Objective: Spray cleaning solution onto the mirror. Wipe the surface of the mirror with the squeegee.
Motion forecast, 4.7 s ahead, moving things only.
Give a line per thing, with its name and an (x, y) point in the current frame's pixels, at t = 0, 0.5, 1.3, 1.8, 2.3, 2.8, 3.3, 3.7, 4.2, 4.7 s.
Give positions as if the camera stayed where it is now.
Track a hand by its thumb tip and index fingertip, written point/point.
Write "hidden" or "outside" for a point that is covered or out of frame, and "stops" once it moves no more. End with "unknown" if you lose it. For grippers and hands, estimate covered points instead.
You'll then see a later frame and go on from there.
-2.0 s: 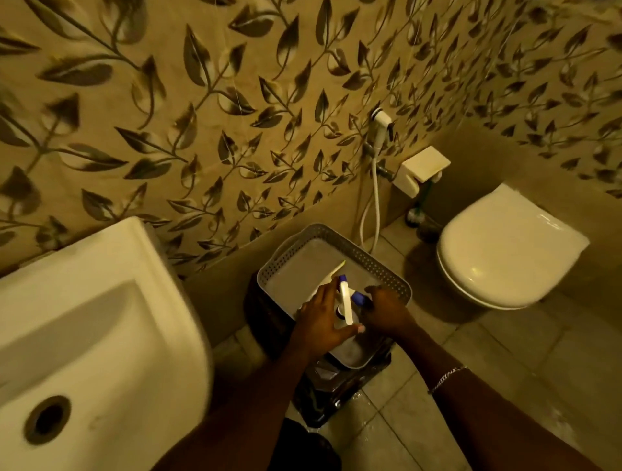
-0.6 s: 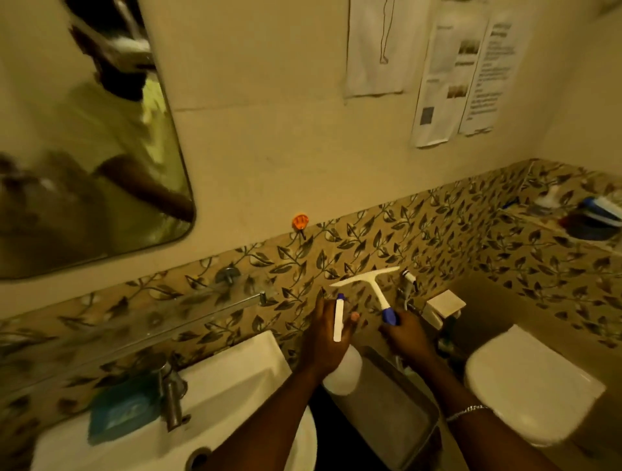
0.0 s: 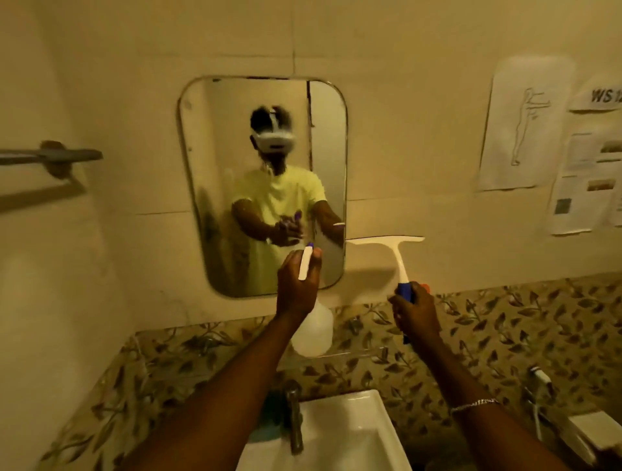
white spray bottle with blue nozzle: (312, 317) (224, 242) (249, 379) (210, 379) (202, 363) (194, 360) (211, 339) (279, 258) (311, 320) (290, 354)
white squeegee with blue handle: (402, 276) (336, 208) (298, 187) (230, 109) (223, 184) (243, 318) (282, 321) (333, 315) (375, 320) (332, 201)
left hand: (315, 252)/(318, 258) (223, 162)/(232, 175) (246, 309)/(252, 320) (215, 309)/(223, 324) (205, 296)/(214, 308) (195, 292)/(206, 302) (216, 275)/(226, 285) (284, 195)/(287, 204) (316, 262)/(317, 272) (291, 295)/(295, 307)
right hand: (389, 297)/(393, 295) (332, 218)/(328, 233) (302, 196)/(287, 211) (230, 103)/(225, 125) (222, 184)/(216, 198) (243, 326)/(234, 334) (284, 331)/(270, 343) (334, 324)/(317, 335) (375, 328)/(358, 344) (334, 210)/(322, 222)

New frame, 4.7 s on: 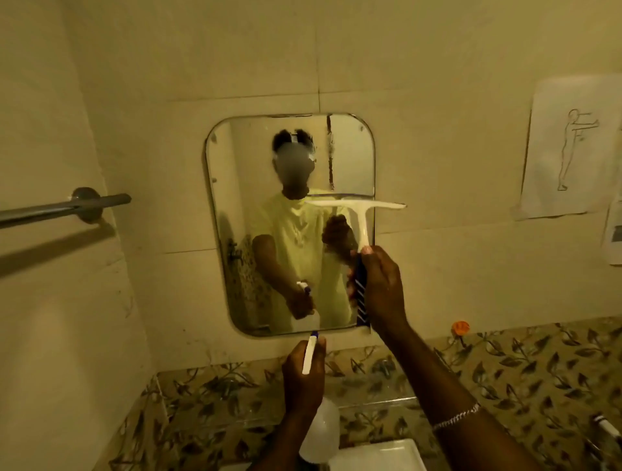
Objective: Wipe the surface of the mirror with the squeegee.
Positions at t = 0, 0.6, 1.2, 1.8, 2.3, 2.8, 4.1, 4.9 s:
white spray bottle with blue nozzle: (320, 412) (297, 405) (290, 396) (282, 403) (293, 389) (286, 393) (290, 377) (274, 343)
white squeegee with blue handle: (364, 243) (309, 139) (312, 285) (341, 329) (367, 142) (362, 148) (381, 312) (399, 281)
left hand: (319, 339)/(324, 353) (294, 330)/(301, 346) (284, 327)/(290, 329) (273, 334)/(283, 343) (285, 322)/(295, 331) (273, 328)/(285, 336) (283, 308)/(292, 319) (270, 271)/(273, 284)
right hand: (366, 250)/(352, 263) (314, 135)/(304, 151) (314, 292)/(303, 309) (340, 338)/(328, 354) (369, 136)/(353, 157) (363, 146)/(348, 165) (385, 319)/(369, 340) (403, 286)/(383, 310)

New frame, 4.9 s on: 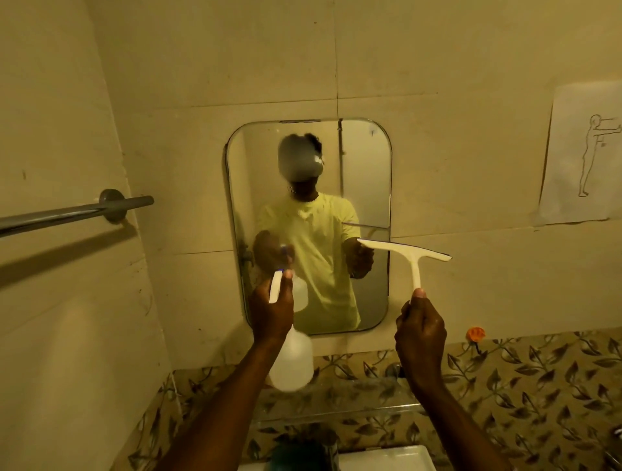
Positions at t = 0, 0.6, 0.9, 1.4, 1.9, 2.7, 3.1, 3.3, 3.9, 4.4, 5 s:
white spray bottle with blue nozzle: (291, 345) (278, 413) (276, 412) (273, 407) (276, 418) (260, 410) (258, 408) (257, 406) (242, 420) (237, 412) (229, 398)
white squeegee with blue handle: (417, 286) (384, 177) (366, 135) (358, 161) (360, 350) (313, 145) (310, 187) (308, 207) (315, 368) (265, 162) (266, 240)
left hand: (288, 273)/(290, 286) (273, 346)/(280, 362) (271, 345)/(279, 360) (262, 343)/(272, 356) (268, 352)/(277, 364) (253, 344)/(262, 353) unknown
right hand: (421, 291)/(400, 314) (386, 170)/(366, 183) (369, 120)/(354, 145) (362, 151)/(343, 178) (359, 353)/(347, 376) (316, 136)/(302, 159) unknown

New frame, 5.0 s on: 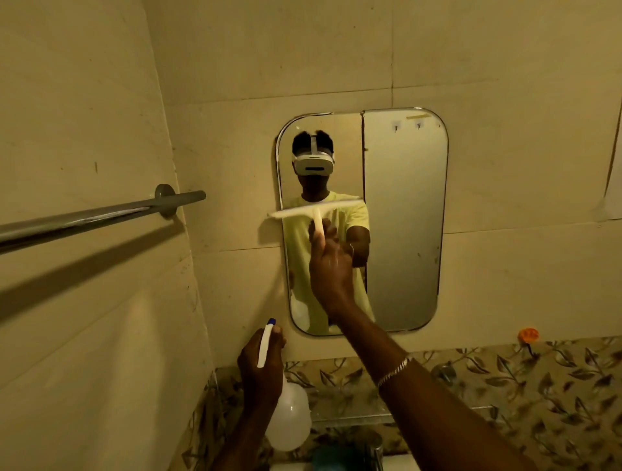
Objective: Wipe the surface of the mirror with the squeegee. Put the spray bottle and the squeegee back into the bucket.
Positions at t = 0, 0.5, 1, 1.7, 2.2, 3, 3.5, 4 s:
white spray bottle with blue nozzle: (287, 398) (287, 396) (315, 365) (434, 372) outside outside outside outside
white squeegee with blue handle: (320, 236) (349, 375) (380, 327) (499, 345) outside outside outside outside
left hand: (275, 328)/(284, 335) (277, 326)/(286, 333) (308, 295)/(313, 300) (435, 300)/(437, 311) outside outside outside outside
right hand: (317, 239)/(309, 247) (348, 375)/(336, 388) (384, 331)/(373, 346) (503, 347)/(487, 365) outside outside outside outside

